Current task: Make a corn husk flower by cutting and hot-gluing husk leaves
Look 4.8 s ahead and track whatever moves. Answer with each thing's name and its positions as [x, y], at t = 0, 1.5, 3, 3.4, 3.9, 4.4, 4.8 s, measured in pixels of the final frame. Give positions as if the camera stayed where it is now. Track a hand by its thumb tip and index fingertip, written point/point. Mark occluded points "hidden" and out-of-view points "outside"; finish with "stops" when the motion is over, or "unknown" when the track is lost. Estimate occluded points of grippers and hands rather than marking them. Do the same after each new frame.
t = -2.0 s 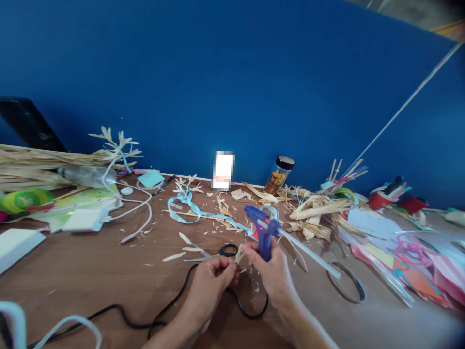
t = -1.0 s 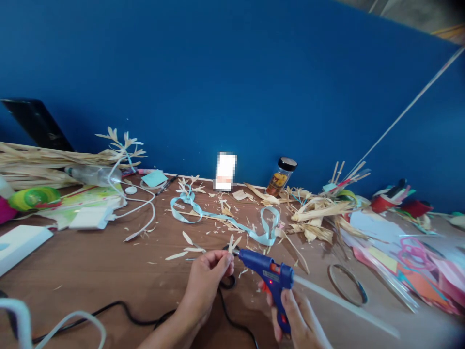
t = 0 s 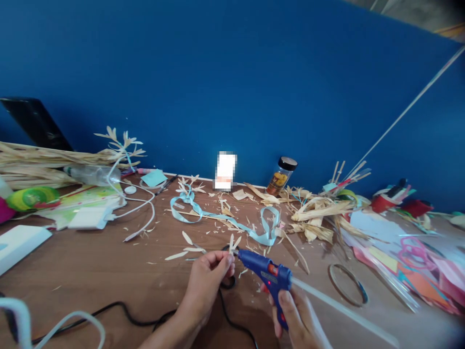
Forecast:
blue hot glue gun: [271, 272] [271, 274] [269, 276] [269, 276] [273, 274] [271, 274] [280, 267]
right hand: [279, 287]/[263, 294] [279, 288]/[265, 300] [277, 292]/[267, 303] [277, 292]/[267, 305] [280, 289]/[268, 302] [280, 289]/[268, 303] [291, 277]/[273, 296]

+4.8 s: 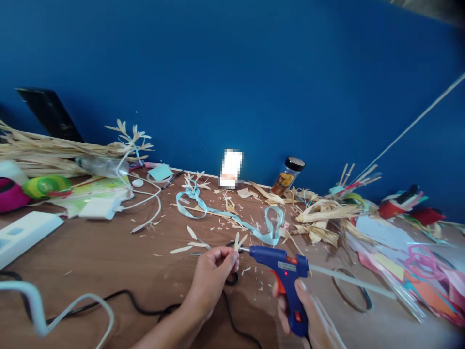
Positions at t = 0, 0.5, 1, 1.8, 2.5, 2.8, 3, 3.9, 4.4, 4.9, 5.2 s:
blue hot glue gun: [285, 267] [283, 266] [281, 266] [280, 268] [281, 267] [282, 266] [296, 261] [303, 259] [305, 261] [285, 264] [284, 265]
right hand: [295, 277]/[276, 295] [291, 279]/[277, 297] [289, 278]/[278, 298] [287, 282]/[277, 303] [288, 281]/[277, 303] [291, 280]/[278, 302] [300, 276]/[284, 283] [301, 271]/[295, 277] [315, 273]/[292, 277] [295, 276]/[279, 294] [295, 275]/[280, 296]

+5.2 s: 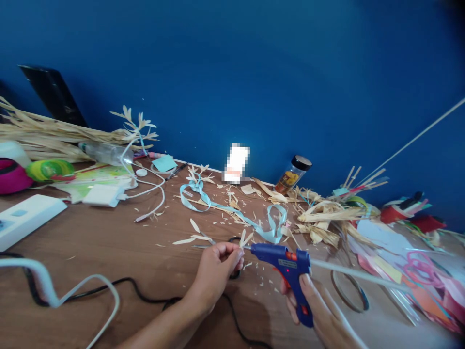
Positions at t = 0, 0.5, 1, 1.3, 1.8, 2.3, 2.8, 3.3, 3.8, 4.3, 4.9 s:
blue hot glue gun: [288, 263] [287, 263] [286, 264] [286, 265] [288, 263] [291, 263] [287, 264] [303, 249] [305, 250] [291, 252] [289, 257]
right hand: [299, 273]/[282, 292] [299, 274]/[284, 293] [297, 277]/[285, 296] [296, 277]/[286, 299] [298, 275]/[286, 297] [300, 274]/[285, 295] [297, 276]/[282, 293] [311, 261]/[290, 261] [300, 265]/[291, 271] [292, 268]/[282, 276] [292, 272]/[283, 285]

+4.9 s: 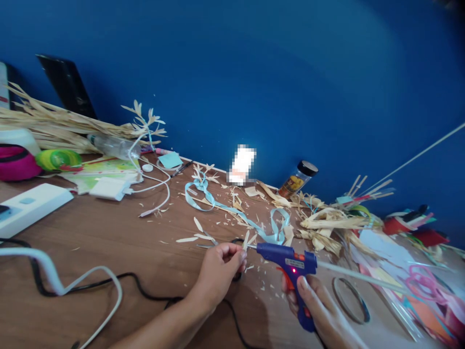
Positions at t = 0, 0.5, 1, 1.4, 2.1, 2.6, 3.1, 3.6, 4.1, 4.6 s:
blue hot glue gun: [294, 263] [295, 266] [294, 268] [293, 268] [291, 269] [289, 271] [297, 266] [303, 266] [298, 265] [294, 263]
right hand: [297, 278]/[286, 290] [294, 280]/[290, 303] [297, 284]/[289, 303] [296, 280]/[291, 305] [294, 282]/[291, 307] [292, 285]/[291, 307] [302, 276]/[289, 298] [307, 277]/[290, 295] [306, 278]/[294, 288] [302, 273]/[289, 278]

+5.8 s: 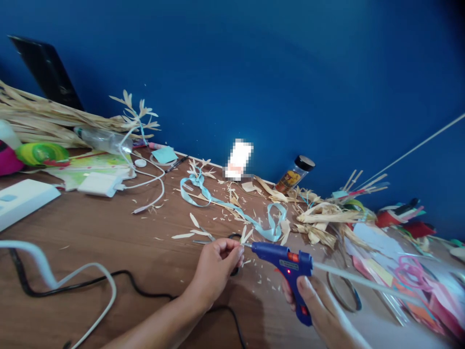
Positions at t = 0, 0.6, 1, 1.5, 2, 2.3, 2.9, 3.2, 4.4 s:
blue hot glue gun: [289, 263] [289, 263] [291, 262] [288, 263] [294, 261] [300, 248] [257, 232] [259, 233] [273, 235]
small corn husk petal cluster: [244, 238] [244, 237] [245, 237] [244, 237] [243, 237] [238, 228] [272, 275] [273, 278] [234, 228]
left hand: [245, 245]/[244, 254] [246, 246]/[245, 254] [246, 245]/[245, 254] [245, 246]/[245, 254] [243, 243]/[243, 251] [240, 240]/[240, 242] [268, 282]/[266, 285] [267, 283]/[268, 287] [237, 236]/[236, 238]
right hand: [298, 274]/[286, 295] [298, 273]/[286, 294] [299, 275]/[287, 295] [297, 276]/[287, 295] [306, 272]/[286, 287] [303, 266]/[285, 269] [261, 252]/[250, 247] [259, 250]/[249, 250] [264, 249]/[261, 243]

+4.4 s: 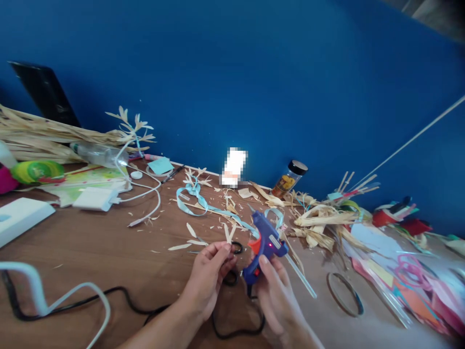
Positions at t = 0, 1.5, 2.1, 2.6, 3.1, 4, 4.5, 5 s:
blue hot glue gun: [268, 241] [284, 260] [283, 264] [281, 265] [282, 266] [280, 268] [285, 264] [280, 269]
small corn husk petal cluster: [230, 237] [235, 242] stops
left hand: [233, 244]/[233, 247] [237, 249]/[235, 256] stops
right hand: [261, 256]/[258, 250] [285, 274]/[272, 279] [285, 279]/[275, 279] [282, 278]/[277, 291] [282, 279]/[280, 289] [278, 283]/[273, 288] [283, 281]/[280, 292] [278, 284]/[273, 283]

